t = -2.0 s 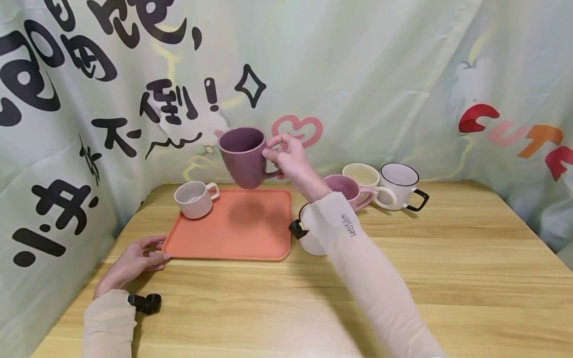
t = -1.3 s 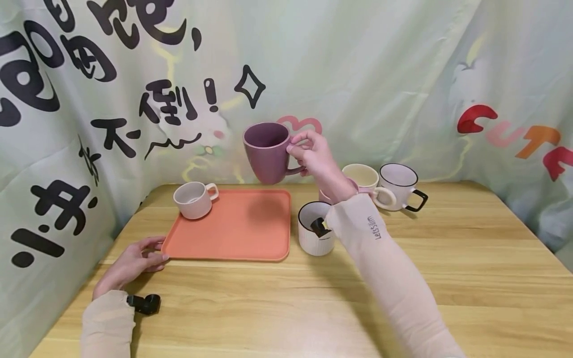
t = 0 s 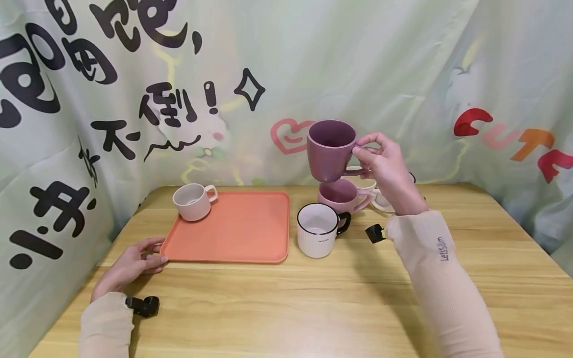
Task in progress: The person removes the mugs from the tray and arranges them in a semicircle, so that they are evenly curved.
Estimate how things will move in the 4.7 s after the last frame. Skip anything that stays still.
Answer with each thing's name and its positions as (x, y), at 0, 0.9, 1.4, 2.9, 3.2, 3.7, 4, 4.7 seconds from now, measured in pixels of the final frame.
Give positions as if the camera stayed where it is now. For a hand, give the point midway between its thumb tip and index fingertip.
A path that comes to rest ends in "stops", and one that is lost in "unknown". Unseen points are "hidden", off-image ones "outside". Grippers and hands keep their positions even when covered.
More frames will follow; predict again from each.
large dark purple mug: (330, 150) (382, 151) (409, 154) (460, 178) (453, 185) (441, 197) (439, 196) (437, 198)
right hand: (360, 147) (414, 151) (445, 155) (493, 183) (482, 193) (467, 201) (463, 205) (460, 207)

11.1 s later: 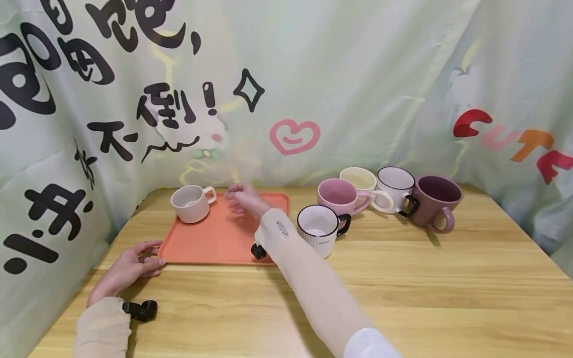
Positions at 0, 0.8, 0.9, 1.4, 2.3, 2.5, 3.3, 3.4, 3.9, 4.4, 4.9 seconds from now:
short ribbed off-white mug: (190, 203) (190, 203) (190, 203) (188, 207) (197, 198) (199, 197) (213, 189) (217, 186) (235, 176) (255, 171) (273, 170)
right hand: (228, 194) (214, 193) (212, 193) (211, 200) (219, 199) (222, 196) (239, 184) (243, 180) (261, 172) (283, 169) (302, 169)

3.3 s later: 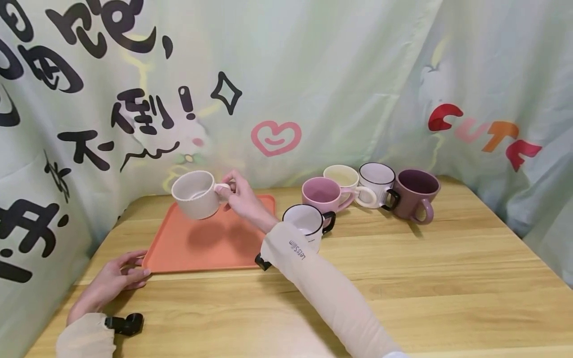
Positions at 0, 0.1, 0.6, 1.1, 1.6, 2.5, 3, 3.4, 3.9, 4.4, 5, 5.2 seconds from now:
short ribbed off-white mug: (195, 194) (199, 191) (216, 179) (236, 174) (254, 172) (287, 172) (306, 171) (321, 174) (341, 177) (357, 186) (372, 197) (378, 204)
right hand: (221, 187) (225, 184) (243, 174) (265, 171) (284, 170) (316, 172) (337, 173) (352, 176) (375, 180) (391, 191) (407, 203) (412, 210)

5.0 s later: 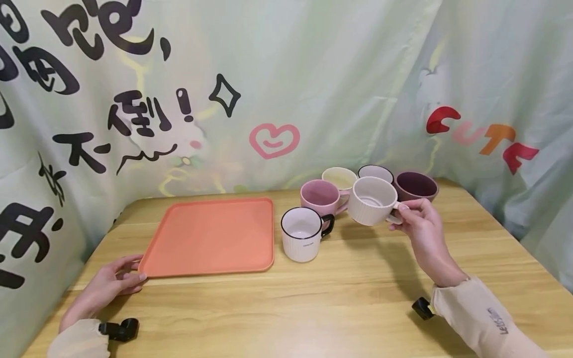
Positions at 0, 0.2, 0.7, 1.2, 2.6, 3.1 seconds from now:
short ribbed off-white mug: (372, 200) (378, 207) (382, 223) (388, 236) (448, 251) (457, 235)
right hand: (406, 206) (411, 213) (416, 226) (420, 241) (478, 272) (469, 255)

